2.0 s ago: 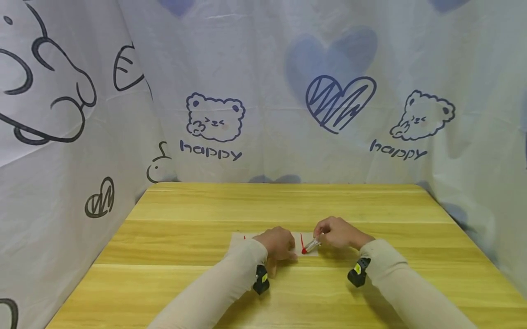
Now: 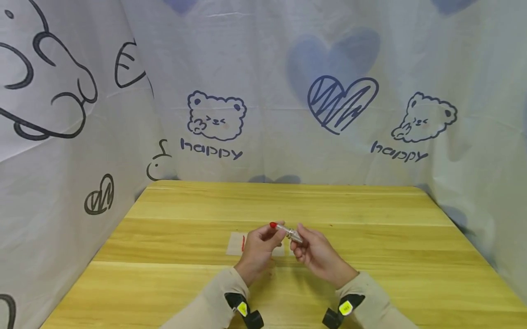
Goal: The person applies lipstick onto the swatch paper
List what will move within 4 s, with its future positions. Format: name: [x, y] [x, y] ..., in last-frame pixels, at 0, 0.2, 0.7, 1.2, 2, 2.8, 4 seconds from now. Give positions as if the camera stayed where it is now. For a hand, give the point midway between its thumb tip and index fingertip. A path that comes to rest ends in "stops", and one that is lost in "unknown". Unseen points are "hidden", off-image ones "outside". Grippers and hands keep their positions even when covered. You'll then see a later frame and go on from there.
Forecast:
red lipstick in silver tube: [288, 233] [288, 233] [285, 230] [284, 233] [288, 231] [292, 237] [289, 246]
clear lipstick cap: [271, 268] [271, 268] [271, 268] [271, 268] [271, 268] [269, 269] [265, 246]
left hand: [283, 223] [282, 223] [278, 220] [277, 222] [275, 225] [271, 264] [268, 250]
right hand: [292, 227] [290, 228] [286, 225] [285, 228] [289, 230] [293, 235] [289, 242]

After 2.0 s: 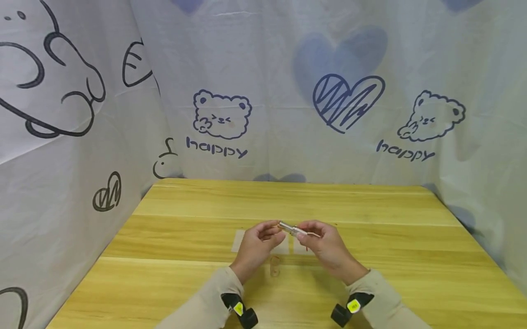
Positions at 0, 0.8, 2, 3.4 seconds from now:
red lipstick in silver tube: [293, 229] [297, 236] [293, 244] [292, 245]
clear lipstick cap: [275, 266] [274, 267] [269, 244] [278, 244]
left hand: [280, 223] [276, 262] [273, 248] [279, 242]
right hand: [294, 229] [298, 234] [294, 241] [291, 240]

